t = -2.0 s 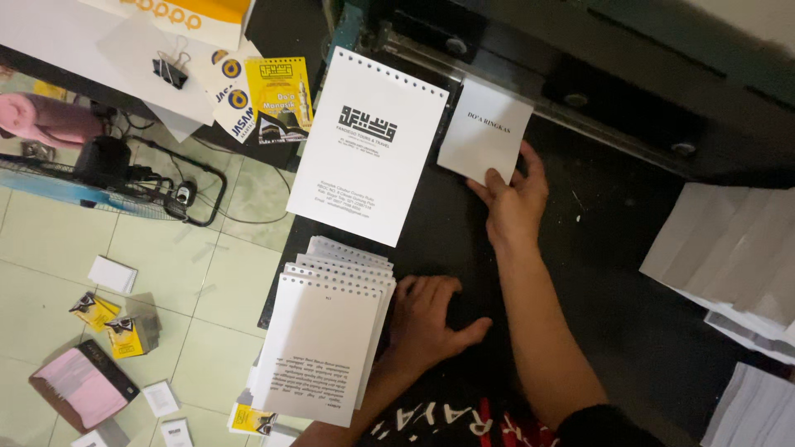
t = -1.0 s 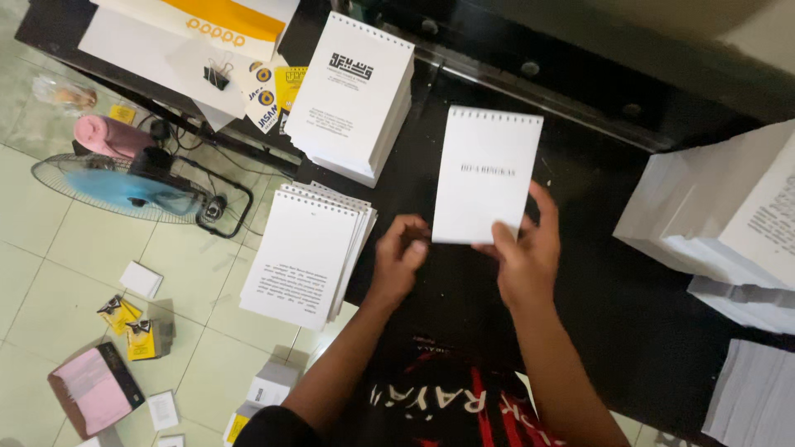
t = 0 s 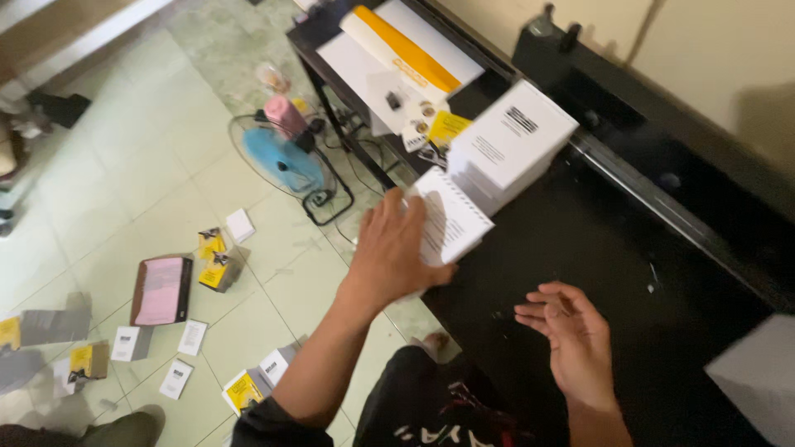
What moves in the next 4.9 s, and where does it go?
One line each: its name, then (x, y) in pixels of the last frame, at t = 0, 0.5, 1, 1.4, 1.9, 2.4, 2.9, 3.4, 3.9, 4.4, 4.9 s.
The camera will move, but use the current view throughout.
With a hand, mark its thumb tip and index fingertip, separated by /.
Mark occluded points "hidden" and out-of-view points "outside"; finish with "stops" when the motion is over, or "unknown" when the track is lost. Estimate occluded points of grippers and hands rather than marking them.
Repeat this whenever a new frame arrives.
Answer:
white page bundle titled DO'A RINGKAS: (445, 219) (419, 226) stops
white page bundle with dense Arabic text: outside outside outside outside outside outside outside (628, 378) (632, 402) stops
left hand: (454, 284)/(421, 224) (489, 277)/(461, 229) outside outside outside outside (792, 354)/outside (635, 396)/(640, 379) (658, 427)/(655, 416) (660, 426)/(647, 414) (643, 403)/(637, 394)
right hand: (551, 313)/(543, 298) (702, 434)/(703, 417) outside outside outside outside outside (667, 419)/(702, 399) (642, 418)/(657, 418) (646, 412)/(664, 419) (641, 401)/(657, 406)

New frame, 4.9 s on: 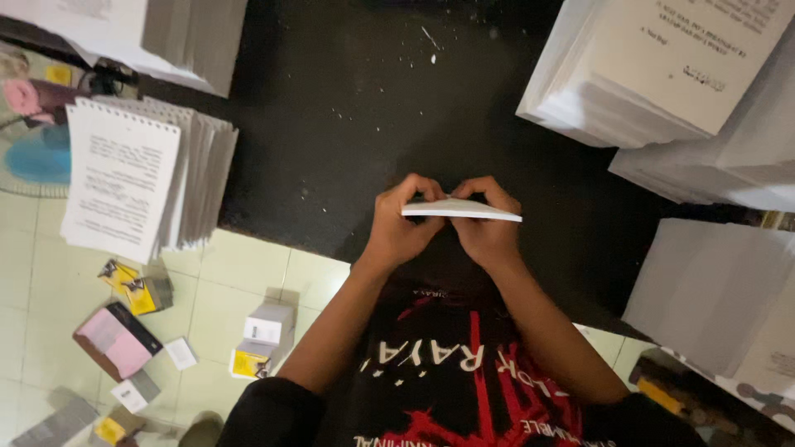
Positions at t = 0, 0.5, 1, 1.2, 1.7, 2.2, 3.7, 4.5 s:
white page bundle with dense Arabic text: (461, 210) (322, 106) outside outside outside outside outside (76, 140)
left hand: (444, 210)/(431, 207) (345, 160)/(342, 136) (309, 195)/(296, 167) (302, 187)/(285, 164) (295, 177)/(278, 160) (306, 188)/(291, 168) (128, 252)/(14, 216) (328, 168)/(302, 108)
right hand: (453, 203)/(465, 200) (376, 172)/(407, 125) (304, 55)/(338, 26) (298, 33)/(329, 4) (308, 2)/outside (303, 2)/outside (341, 174)/(337, 148) (615, 259)/(623, 239)

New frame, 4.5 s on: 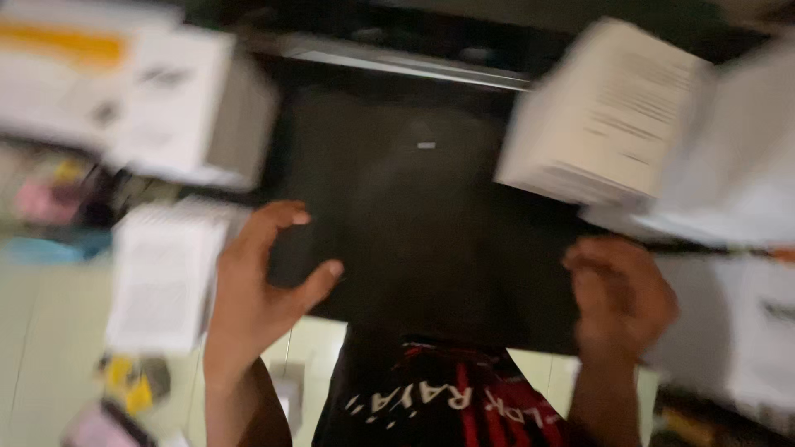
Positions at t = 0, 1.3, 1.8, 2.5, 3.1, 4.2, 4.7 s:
white page bundle with Latin text paragraphs: (631, 112) (390, 108) (394, 218) (430, 221) (422, 213) (356, 204) (372, 215)
left hand: (334, 261)/(305, 222) (355, 165)/(349, 143) (374, 244)/(374, 205) (406, 237)/(426, 199) (403, 239)/(425, 195) (348, 226)/(339, 214) (363, 224)/(350, 219)
right hand: (581, 274)/(582, 256) (457, 240)/(478, 201) (420, 265)/(409, 226) (447, 266)/(433, 229) (470, 244)/(463, 220) (381, 231)/(409, 169) (375, 224)/(375, 216)

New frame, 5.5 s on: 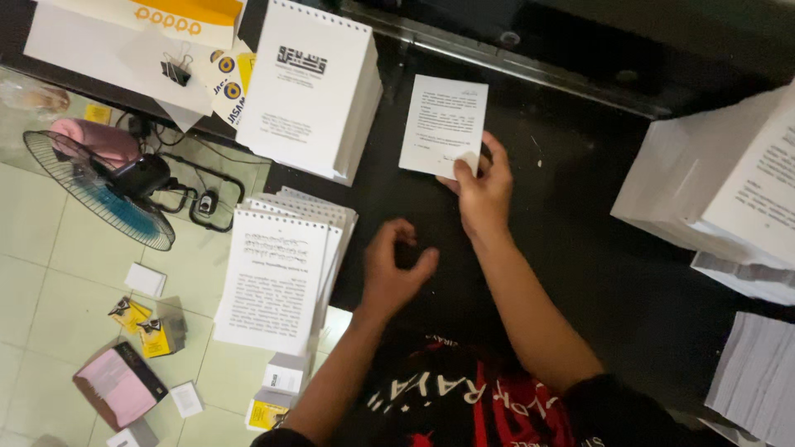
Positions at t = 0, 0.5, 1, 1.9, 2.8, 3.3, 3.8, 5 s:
white page bundle with Latin text paragraphs: (443, 127) (432, 88) (433, 87) (487, 224) (274, 265) (273, 275) stops
white page bundle with Arabic verse and translation: (764, 180) (764, 180) (764, 180) (764, 180) (764, 180) (764, 180) (791, 176) (762, 154)
left hand: (436, 257)/(415, 236) (447, 267)/(425, 235) (448, 264)/(426, 234) (411, 271)/(441, 233) (323, 311)/(252, 284) (620, 260)/(619, 210) outside (778, 167)/(782, 149)
right hand: (460, 171)/(486, 143) (444, 119)/(473, 98) (444, 121)/(472, 96) (510, 279)/(546, 229) (491, 285)/(483, 276) outside outside (771, 292)/outside

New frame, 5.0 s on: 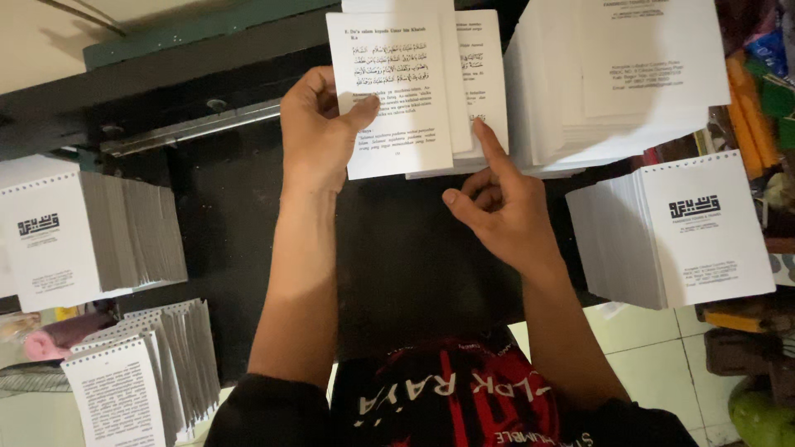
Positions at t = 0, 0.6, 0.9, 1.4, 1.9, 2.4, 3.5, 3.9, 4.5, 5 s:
white page bundle with Arabic verse and translation: (393, 94) (293, 203) (349, 256) (371, 256) (375, 264) (368, 247) (247, 251) (279, 234) (279, 227) (242, 223)
left hand: (377, 108)/(363, 96) (281, 237)/(273, 202) (342, 276)/(325, 257) (350, 280)/(332, 273) (349, 267)/(336, 269) (347, 264)/(336, 263) (184, 268)/(198, 256) (213, 268)/(216, 260) (235, 257)/(223, 252) (212, 264)/(203, 256)
right hand: (449, 203)/(478, 130) (387, 289)/(402, 208) (366, 275)/(364, 229) (367, 271)/(368, 259) (365, 266)/(367, 256) (372, 260)/(373, 250) (274, 290)/(277, 237) (275, 256)/(274, 233) (290, 249)/(289, 235) (258, 255)/(261, 214)

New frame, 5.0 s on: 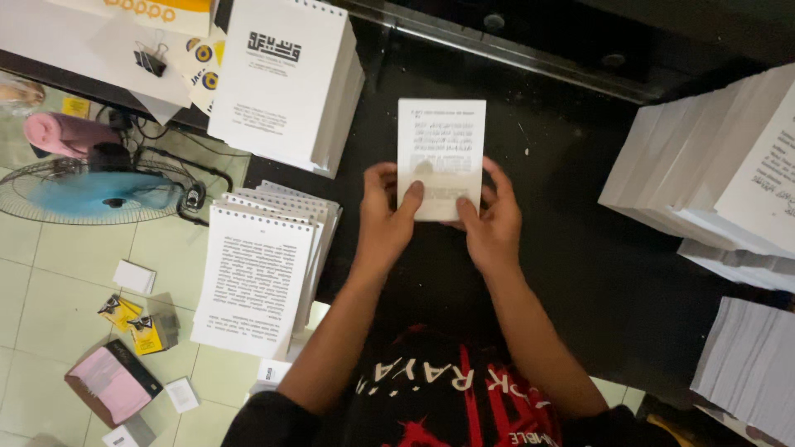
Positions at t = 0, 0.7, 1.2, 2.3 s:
white page bundle with Arabic verse and translation: (440, 159) (418, 77) (418, 70) (443, 117)
left hand: (420, 192)/(402, 175) (422, 243)/(399, 212) (427, 244)/(408, 209) (411, 240)/(395, 212)
right hand: (464, 206)/(486, 167) (433, 116)/(462, 93) (433, 111)/(464, 88) (460, 168)/(497, 143)

